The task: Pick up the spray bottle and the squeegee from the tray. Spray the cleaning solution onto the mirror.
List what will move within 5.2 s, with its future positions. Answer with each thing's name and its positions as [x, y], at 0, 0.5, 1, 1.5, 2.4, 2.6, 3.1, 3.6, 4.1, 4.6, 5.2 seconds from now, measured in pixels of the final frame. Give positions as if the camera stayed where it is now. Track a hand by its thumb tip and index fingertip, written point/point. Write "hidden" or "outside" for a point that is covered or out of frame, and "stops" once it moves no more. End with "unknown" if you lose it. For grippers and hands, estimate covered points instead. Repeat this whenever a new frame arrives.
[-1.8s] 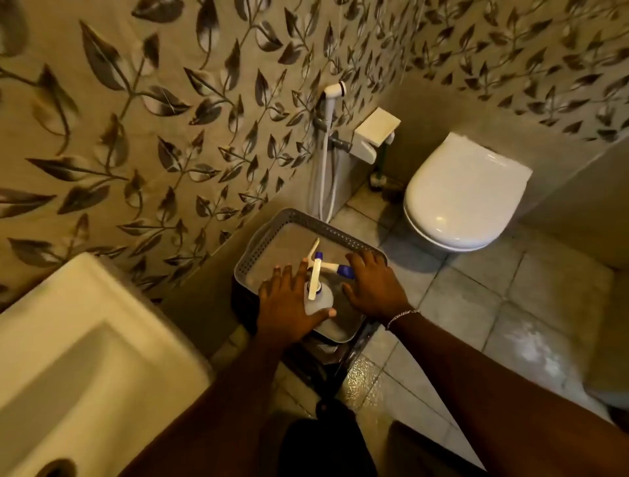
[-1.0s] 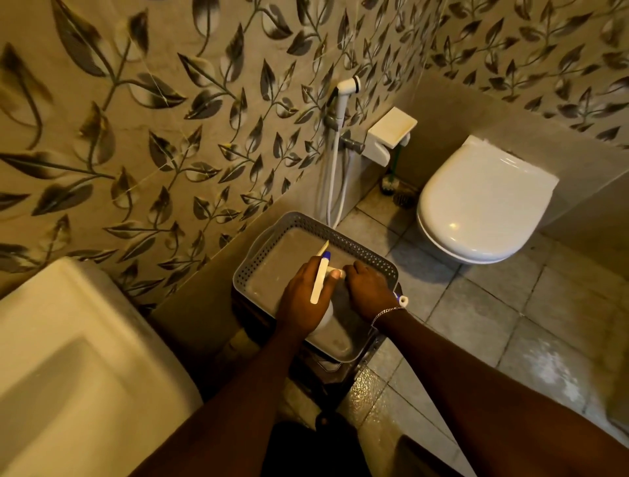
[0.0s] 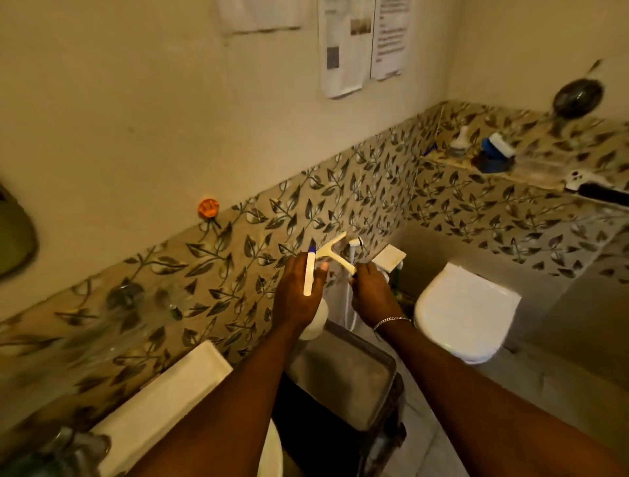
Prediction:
white spray bottle with blue nozzle: [313, 305] [238, 270] outside outside outside outside outside outside outside outside outside
white squeegee with blue grip: [343, 263] [296, 177] [93, 102] outside outside outside outside outside outside outside outside
left hand: [323, 263]/[315, 260] [240, 199]/[232, 201] outside unknown
right hand: [350, 282]/[352, 270] [298, 209]/[304, 201] [98, 155]/[113, 142] outside outside outside outside outside outside outside outside

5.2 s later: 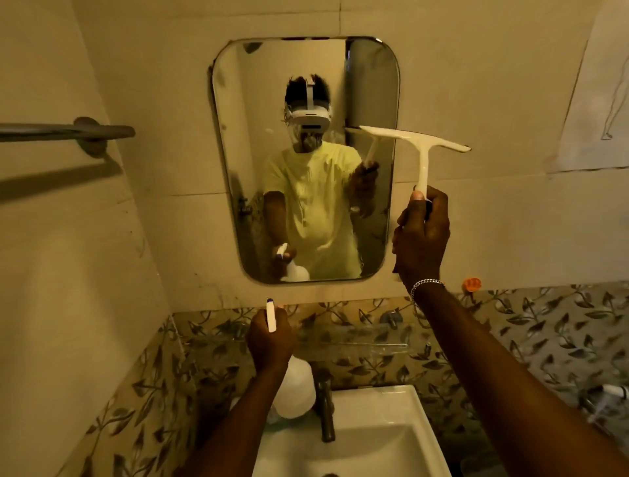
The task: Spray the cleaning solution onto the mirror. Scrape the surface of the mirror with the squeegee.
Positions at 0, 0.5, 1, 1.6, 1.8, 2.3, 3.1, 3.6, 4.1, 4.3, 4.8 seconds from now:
white spray bottle with blue nozzle: [291, 371] [250, 351] [263, 333] [274, 335] [276, 346] [261, 340] [247, 327] [244, 338] [231, 313] [226, 307] [220, 301]
white squeegee with blue grip: [423, 172] [369, 81] [369, 62] [368, 266] [369, 316] [340, 114] [303, 173] [325, 317] [321, 96] [298, 62] [261, 205]
left hand: [278, 308]/[281, 316] [246, 295]/[249, 303] [262, 276]/[263, 281] [278, 274]/[278, 279] [281, 283]/[280, 291] [267, 277]/[266, 282] [257, 263]/[255, 268] [253, 273]/[252, 278] [237, 248]/[238, 257] [232, 243]/[232, 249] [224, 240]/[224, 245]
right hand: [420, 197]/[415, 196] [374, 98]/[382, 69] [371, 77]/[380, 50] [364, 288]/[374, 264] [367, 329]/[373, 307] [340, 135]/[351, 105] [301, 192]/[311, 166] [320, 331]/[329, 309] [321, 110]/[334, 89] [296, 75]/[312, 54] [257, 230]/[268, 203]

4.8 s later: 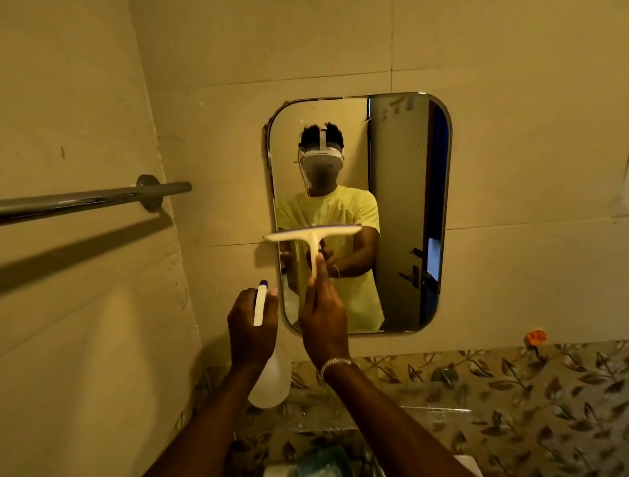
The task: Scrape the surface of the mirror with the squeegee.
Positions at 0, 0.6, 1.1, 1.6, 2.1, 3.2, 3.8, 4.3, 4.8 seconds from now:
white spray bottle with blue nozzle: [268, 360] [275, 370] [351, 316] [385, 372] [360, 398] [315, 362] [327, 359] [319, 377] [305, 371]
white squeegee with blue grip: [314, 256] [351, 376] [398, 369] [442, 375] [448, 384] [428, 114] [427, 250] [421, 362] [387, 130]
left hand: [273, 292]/[271, 297] [280, 299]/[277, 303] [356, 246]/[351, 246] [396, 298]/[397, 312] [356, 332]/[358, 344] [310, 298]/[309, 300] [320, 295]/[318, 296] [310, 306]/[310, 311] [298, 303]/[299, 305]
right hand: [311, 282]/[321, 253] [348, 403]/[360, 374] [398, 388]/[403, 381] [441, 388]/[444, 382] [450, 406]/[454, 382] [434, 119]/[437, 99] [427, 276]/[436, 247] [417, 381]/[423, 354] [391, 145]/[397, 116]

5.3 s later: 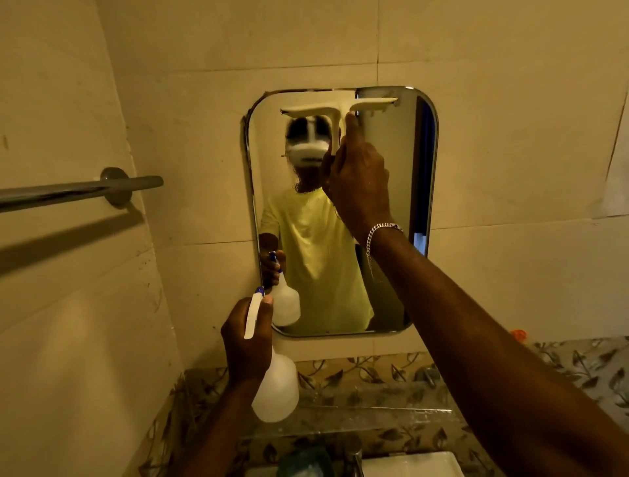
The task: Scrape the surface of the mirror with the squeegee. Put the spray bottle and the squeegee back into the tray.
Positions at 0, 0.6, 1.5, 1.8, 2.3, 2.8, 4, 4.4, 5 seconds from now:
white spray bottle with blue nozzle: [273, 368] [268, 370] [268, 360] [263, 353] [268, 365] [311, 378] [598, 463] outside outside
white squeegee with blue grip: [344, 123] [347, 348] [326, 111] [286, 195] [319, 350] [380, 353] outside outside outside
left hand: [266, 297]/[267, 300] [263, 298]/[266, 306] [266, 290]/[269, 294] [260, 287]/[262, 291] [266, 297]/[265, 303] [313, 308]/[312, 310] outside/[612, 390] outside outside
right hand: [332, 157]/[355, 114] [341, 381]/[354, 346] [321, 134]/[340, 102] [282, 229]/[296, 192] [314, 396]/[325, 354] [375, 383]/[389, 349] outside outside outside

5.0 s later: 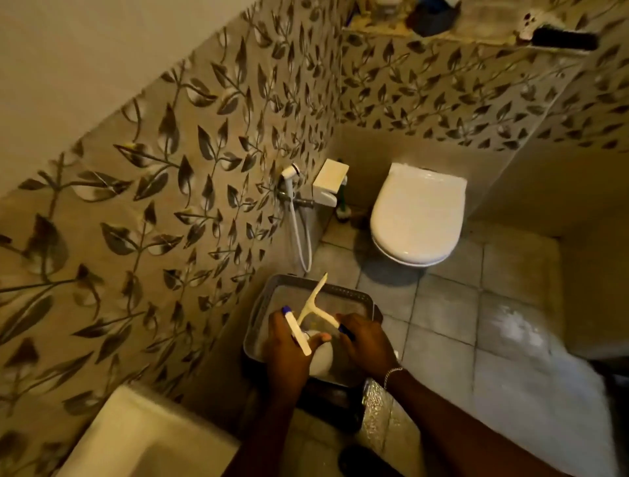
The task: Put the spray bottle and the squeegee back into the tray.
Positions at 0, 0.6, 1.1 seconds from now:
left hand: [334, 339]/[293, 318] [337, 337]/[299, 321] [337, 350]/[302, 330]
right hand: [339, 334]/[337, 318] [330, 331]/[325, 316] [324, 334]/[323, 311]

